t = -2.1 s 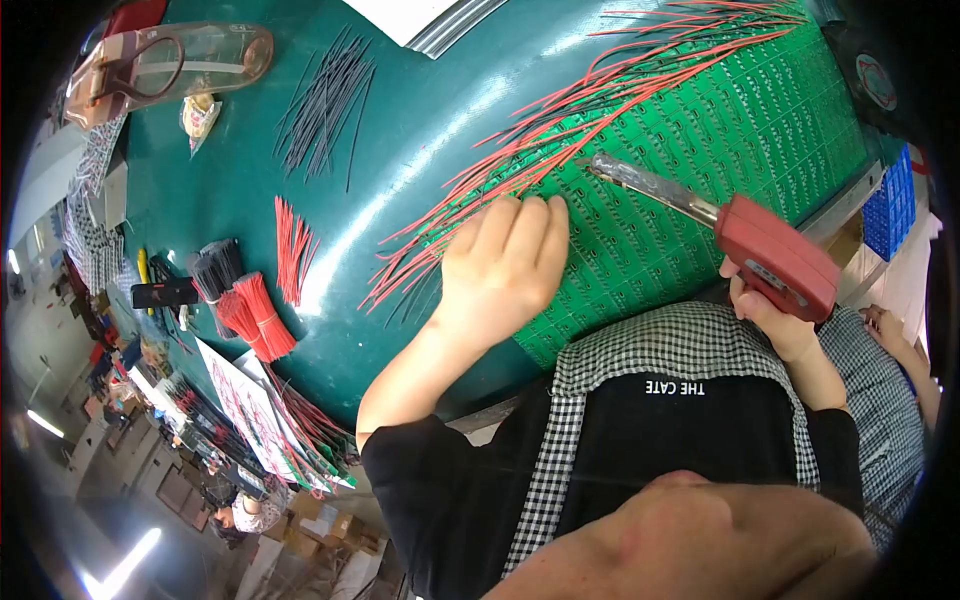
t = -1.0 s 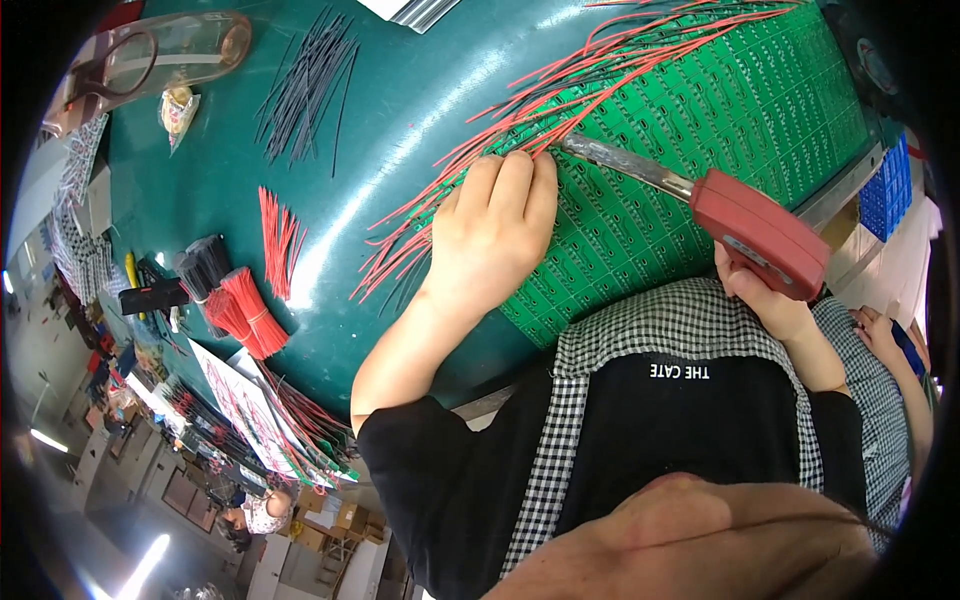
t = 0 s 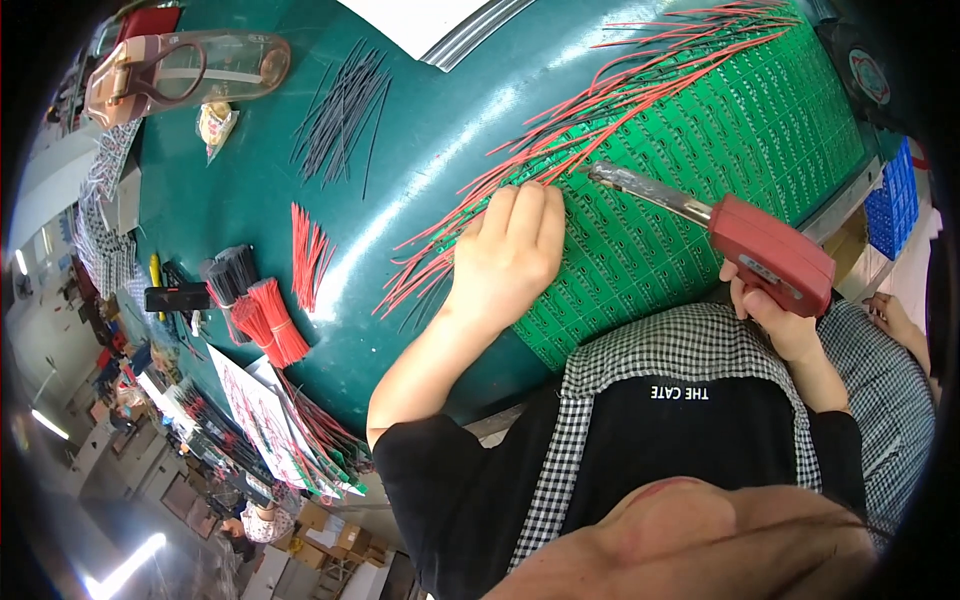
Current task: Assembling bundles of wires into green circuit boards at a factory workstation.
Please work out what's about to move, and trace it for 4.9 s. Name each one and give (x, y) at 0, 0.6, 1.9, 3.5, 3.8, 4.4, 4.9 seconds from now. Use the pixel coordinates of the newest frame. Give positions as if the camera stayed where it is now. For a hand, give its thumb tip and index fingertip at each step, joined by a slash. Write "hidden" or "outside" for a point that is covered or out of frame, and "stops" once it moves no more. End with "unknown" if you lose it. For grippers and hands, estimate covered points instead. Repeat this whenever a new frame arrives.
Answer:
red soldering gun: (750, 247) (744, 233) (766, 228) (755, 221) (767, 216) stops
left hand: (533, 218)/(544, 188) (560, 202)/(567, 176) (558, 202)/(564, 172) (577, 187)/(585, 159) (577, 186)/(587, 155) (591, 170)/(602, 143) (593, 173)/(604, 142)
right hand: (737, 302)/(728, 244) (736, 287)/(726, 247) (756, 284)/(747, 214) (749, 273)/(746, 223) (758, 268)/(752, 221) (763, 257)/(750, 209) (763, 261)/(757, 207)

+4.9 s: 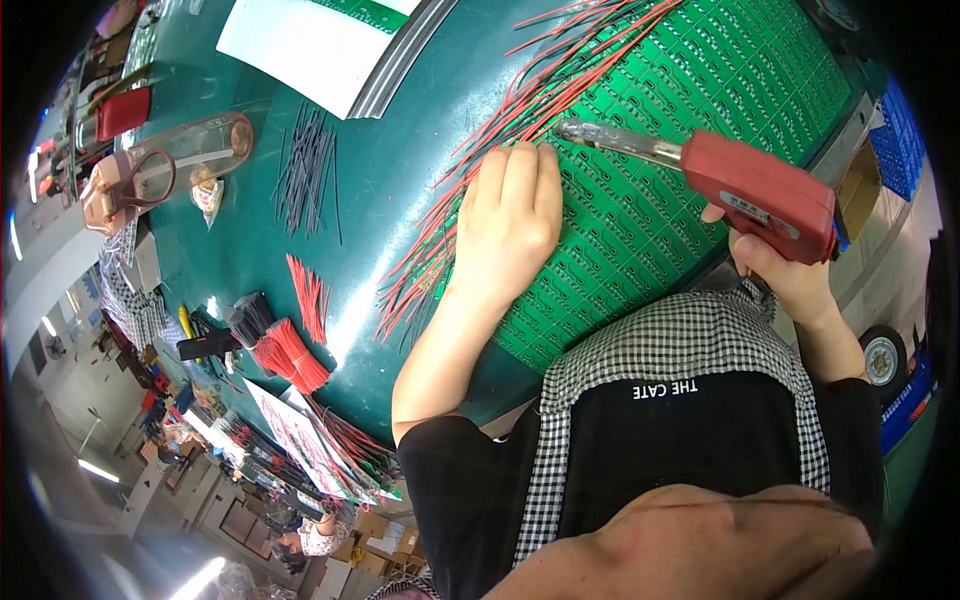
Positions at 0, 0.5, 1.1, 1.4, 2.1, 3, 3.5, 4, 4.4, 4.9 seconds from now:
red soldering gun: (737, 184) (755, 172) (745, 176) (758, 173) (745, 176) (845, 145) (794, 88) (760, 170) (751, 165) (739, 169)
left hand: (539, 182)/(542, 148) (544, 163)/(551, 138) (550, 151)/(558, 129) (549, 153)/(558, 132) (551, 162)/(556, 129) (527, 125)/(519, 121) (522, 130)/(517, 123) (546, 148)/(535, 144) stops
right hand: (736, 246)/(725, 182) (752, 228)/(742, 184) (745, 237)/(743, 202) (754, 227)/(743, 178) (745, 235)/(739, 195) (826, 173)/(821, 136) (788, 135)/(774, 72) (760, 222)/(740, 172) (747, 221)/(733, 182) (738, 223)/(722, 171)

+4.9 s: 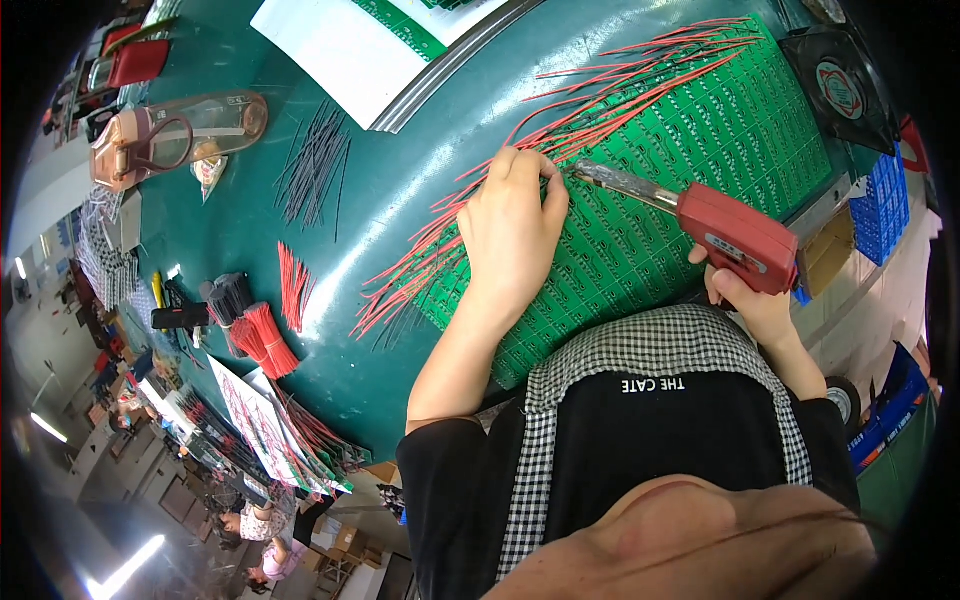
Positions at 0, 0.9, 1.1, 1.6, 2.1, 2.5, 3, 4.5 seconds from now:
red soldering gun: (720, 229) hidden hidden (899, 259) (884, 264) (874, 245) (874, 246) hidden
loose bunch of short red wires: (294, 285) (294, 285) (294, 285) (298, 259) (293, 265) (293, 270) (304, 289) (304, 289)
loose bunch of short black wires: (314, 162) (314, 162) (314, 162) (314, 162) (314, 162) (314, 162) (316, 142) (316, 162)
left hand: (551, 182)/(542, 177) (624, 223)/(624, 181) (638, 240)/(647, 193) (305, 271)/(274, 246) (290, 264)/(288, 255) (293, 266)/(289, 253) (331, 150)/(291, 120) (306, 148)/(308, 150)

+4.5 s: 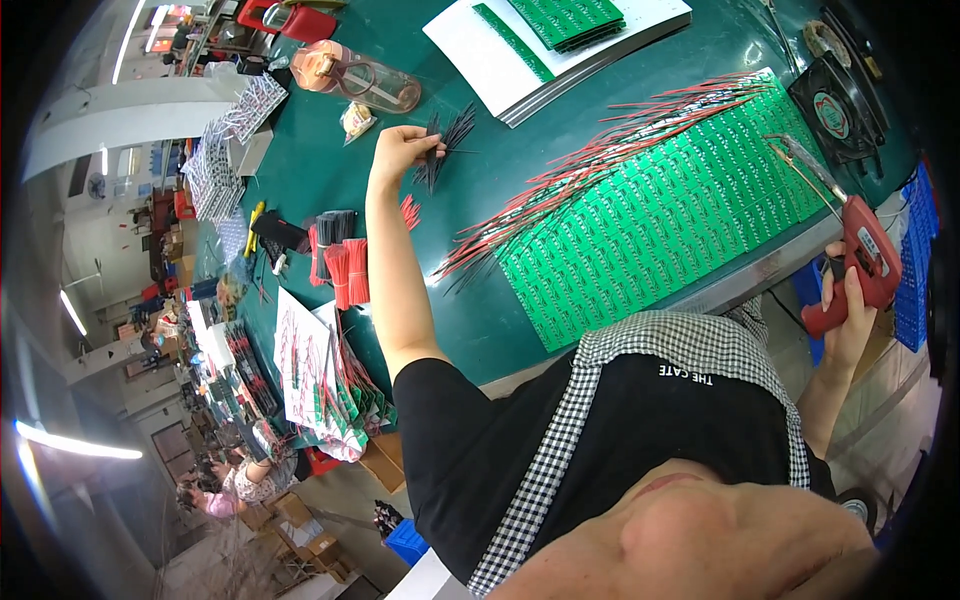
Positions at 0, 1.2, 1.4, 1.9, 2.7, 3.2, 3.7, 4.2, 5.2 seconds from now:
red soldering gun: hidden (744, 272) (751, 262) (785, 233) (764, 249) (762, 252) (763, 250) (790, 237) (772, 232)
loose bunch of short black wires: (442, 145) (697, 298) (700, 291) hidden hidden hidden hidden hidden hidden
left hand: (435, 138)/(435, 140) (706, 293)/(713, 301) (706, 286)/(714, 291) (621, 196)/(629, 177) (628, 208)/(636, 185) (630, 208)/(640, 185) (632, 205)/(641, 182) (625, 203)/(635, 179) (644, 192)/(653, 170)

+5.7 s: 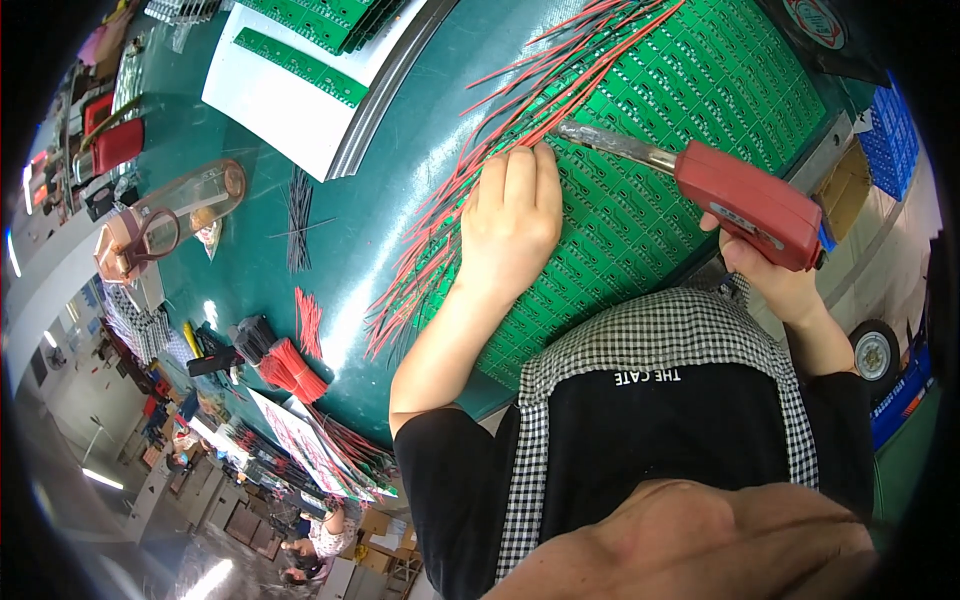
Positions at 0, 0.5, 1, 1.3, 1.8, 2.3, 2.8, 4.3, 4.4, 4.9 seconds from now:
red soldering gun: (727, 195) (756, 176) (737, 178) (734, 179) (735, 182) (797, 149) (769, 71) (726, 24) (740, 35) (732, 23)
left hand: (536, 181)/(536, 146) (550, 181)/(553, 152) (550, 162)/(557, 131) (552, 161)/(559, 130) (554, 166)/(559, 134) (552, 164)/(547, 141) (495, 185)/(487, 163) (401, 363)/(392, 358) (399, 341)/(391, 337) (411, 338)/(405, 333)
right hand: (719, 254)/(716, 196) (750, 228)/(740, 184) (734, 235)/(729, 193) (732, 239)/(733, 183) (732, 240)/(734, 195) (792, 193)/(776, 134) (780, 102)/(747, 71) (728, 63)/(703, 45) (759, 70)/(719, 41) (757, 62)/(720, 32)

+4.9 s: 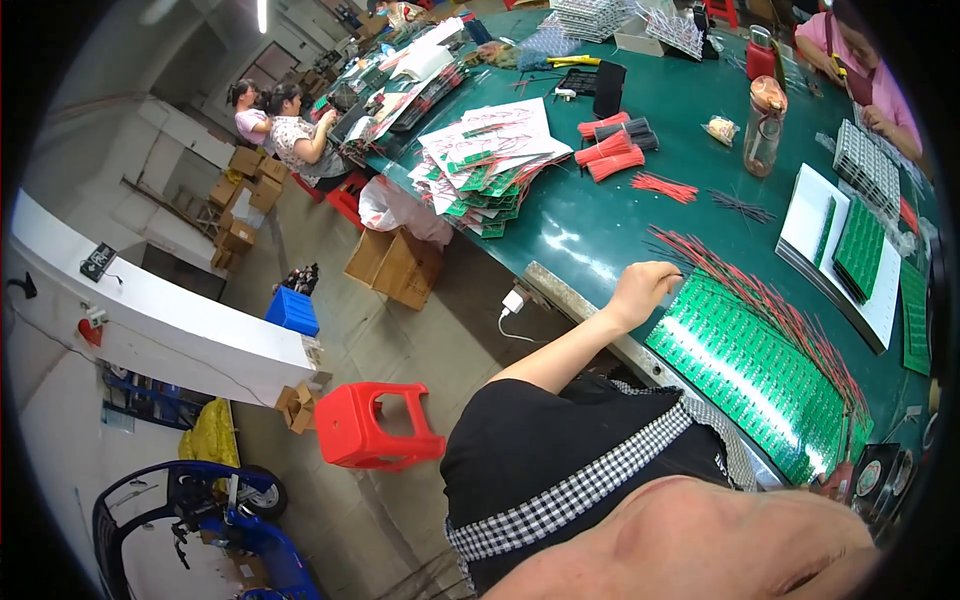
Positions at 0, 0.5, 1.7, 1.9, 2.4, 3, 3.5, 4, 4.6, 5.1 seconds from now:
red soldering gun: (838, 478) (833, 481) (793, 486) (813, 512) (809, 488) (808, 479) (804, 472) (802, 472) (803, 471) (808, 481)
loose bunch of short black wires: hidden hidden (777, 458) (781, 442) (787, 404) (791, 365) (776, 376) stops
left hand: (677, 281)/(675, 276) (753, 308)/(750, 314) (783, 456)/(775, 460) (779, 405)/(784, 404) (789, 370)/(804, 371) (788, 372)/(792, 363) (778, 368)/(792, 369) stops
right hand: (824, 497)/(829, 478) (816, 506)/(821, 488) (776, 499)/(814, 485) (800, 511)/(819, 501) (797, 493)/(804, 480) (796, 484)/(803, 472) (793, 477)/(797, 466) (794, 474)/(789, 469) (791, 474)/(789, 473) (794, 486)/(804, 472)

